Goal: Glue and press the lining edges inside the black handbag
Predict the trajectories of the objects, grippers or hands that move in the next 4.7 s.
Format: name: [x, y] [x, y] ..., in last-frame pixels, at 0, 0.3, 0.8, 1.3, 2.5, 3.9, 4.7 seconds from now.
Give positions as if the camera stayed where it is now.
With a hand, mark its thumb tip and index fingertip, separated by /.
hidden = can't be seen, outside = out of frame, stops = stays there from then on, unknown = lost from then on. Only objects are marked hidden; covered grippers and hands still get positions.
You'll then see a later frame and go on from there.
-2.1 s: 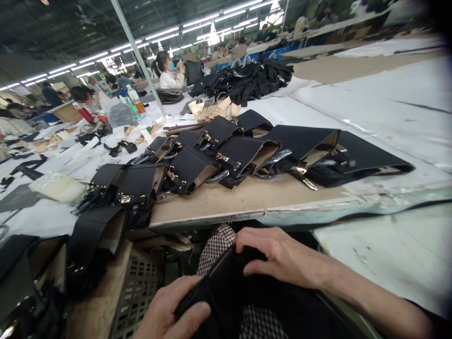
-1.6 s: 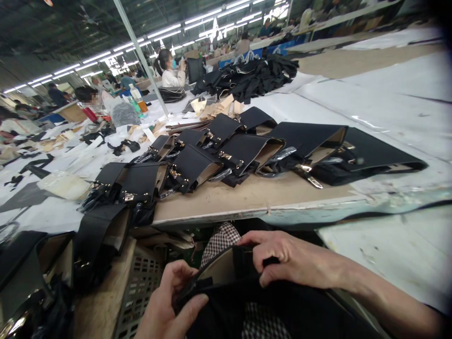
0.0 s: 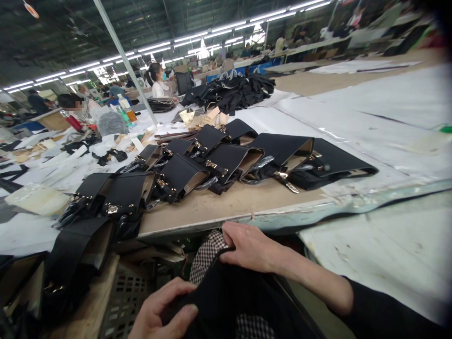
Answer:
black handbag with lining: [237, 297] [232, 299] [233, 307] [244, 311] [257, 327] [275, 326] outside
right hand: [227, 256]/[227, 247] [225, 266]/[210, 273] [222, 274]/[208, 281] [230, 278]/[218, 285] outside/[311, 287] [318, 325]/[288, 302] outside

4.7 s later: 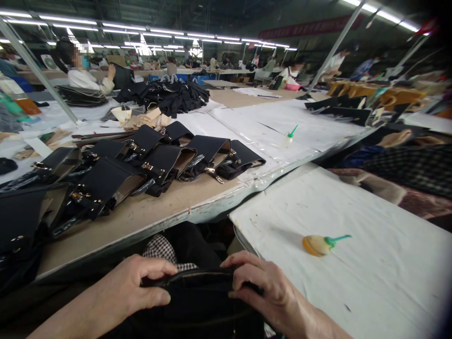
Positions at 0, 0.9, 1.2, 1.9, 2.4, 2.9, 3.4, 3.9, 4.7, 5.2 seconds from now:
black handbag with lining: [198, 306] [186, 317] [188, 320] [190, 320] [190, 314] [196, 314] [198, 313] [206, 311] [205, 308] [209, 318]
left hand: [174, 299]/[192, 283] [169, 314]/[184, 304] [171, 309]/[185, 297] [171, 312]/[185, 301] [173, 308]/[185, 296] [174, 301]/[186, 289] [172, 304]/[182, 294] [189, 296]/[193, 294] [192, 285]/[190, 296] [200, 288]/[189, 301]
right hand: [234, 290]/[237, 297] [213, 294]/[214, 302] [213, 308]/[230, 311] [215, 286]/[208, 295] [213, 283]/[211, 287] [222, 315]/[232, 310] [226, 302]/[221, 296] [231, 296]/[227, 281] [224, 286]/[220, 295] [232, 295]/[234, 310]

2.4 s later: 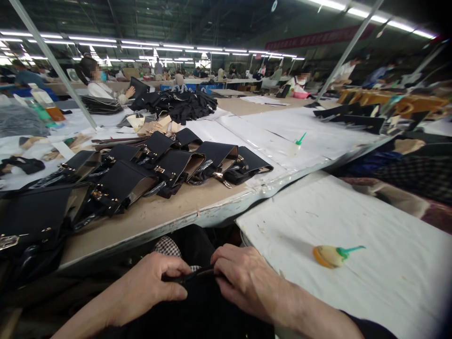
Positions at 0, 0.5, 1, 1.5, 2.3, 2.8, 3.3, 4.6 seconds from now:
black handbag with lining: [201, 307] [208, 307] [209, 305] [217, 304] [216, 302] [220, 311] [219, 314] [207, 302]
left hand: [186, 299]/[196, 290] [187, 293]/[198, 284] [186, 295]/[194, 287] [201, 289]/[205, 289] [203, 279]/[201, 291] [211, 283]/[200, 296] [210, 290]/[204, 298] [187, 285]/[183, 273]
right hand: [222, 281]/[221, 284] [232, 309]/[241, 308] [236, 296]/[231, 291] [241, 292]/[236, 279] [234, 283]/[229, 292] [242, 290]/[243, 307] [235, 298]/[246, 306] [212, 284]/[213, 286]

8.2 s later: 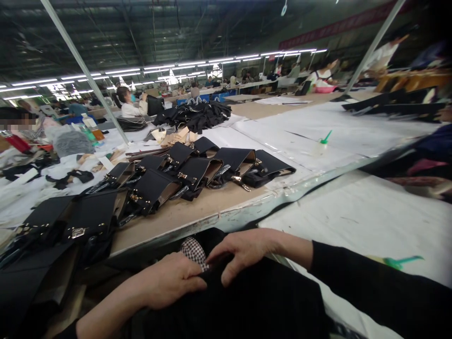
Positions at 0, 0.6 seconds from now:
left hand: [208, 283]/[192, 293] [191, 275]/[188, 295]
right hand: [227, 287]/[210, 271] [223, 272]/[227, 279]

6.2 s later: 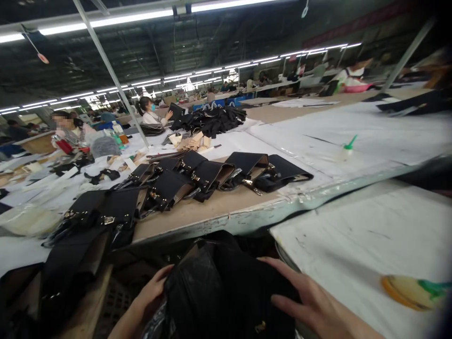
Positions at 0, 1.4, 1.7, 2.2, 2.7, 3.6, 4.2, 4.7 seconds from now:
black handbag with lining: [225, 292] [212, 272] [206, 273] [207, 273] [215, 275] [224, 264] [227, 266] [225, 268]
left hand: [178, 275]/[180, 268] [173, 285]/[179, 276] [167, 278]/[174, 274] [175, 267]/[179, 276] [180, 267]/[186, 268] [194, 252]/[195, 261] [197, 258]/[198, 262] [215, 240]/[216, 249]
right hand: [278, 296]/[262, 261] [202, 252]/[206, 250] [200, 247]/[207, 247] [202, 245]/[210, 245] [203, 249]/[211, 248] [219, 245]/[223, 246] [220, 238]/[228, 243] [222, 240]/[227, 245]

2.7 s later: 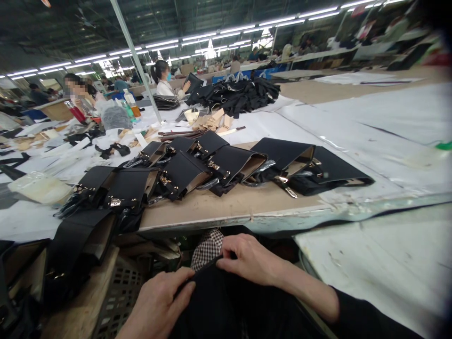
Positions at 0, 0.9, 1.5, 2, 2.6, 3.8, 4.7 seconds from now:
black handbag with lining: [237, 305] [250, 292] [254, 295] [251, 299] [256, 299] [261, 296] [270, 310]
left hand: [191, 283]/[198, 281] [210, 266]/[210, 275] [213, 274]/[213, 275] [239, 257]/[238, 267] [241, 271]/[232, 273] [251, 256]/[240, 263] [243, 276]/[235, 281]
right hand: [222, 264]/[232, 265] [244, 263]/[249, 266] [245, 253]/[256, 263] [247, 256]/[254, 264] [257, 260]/[258, 266] [271, 262]/[275, 267] outside/[312, 310]

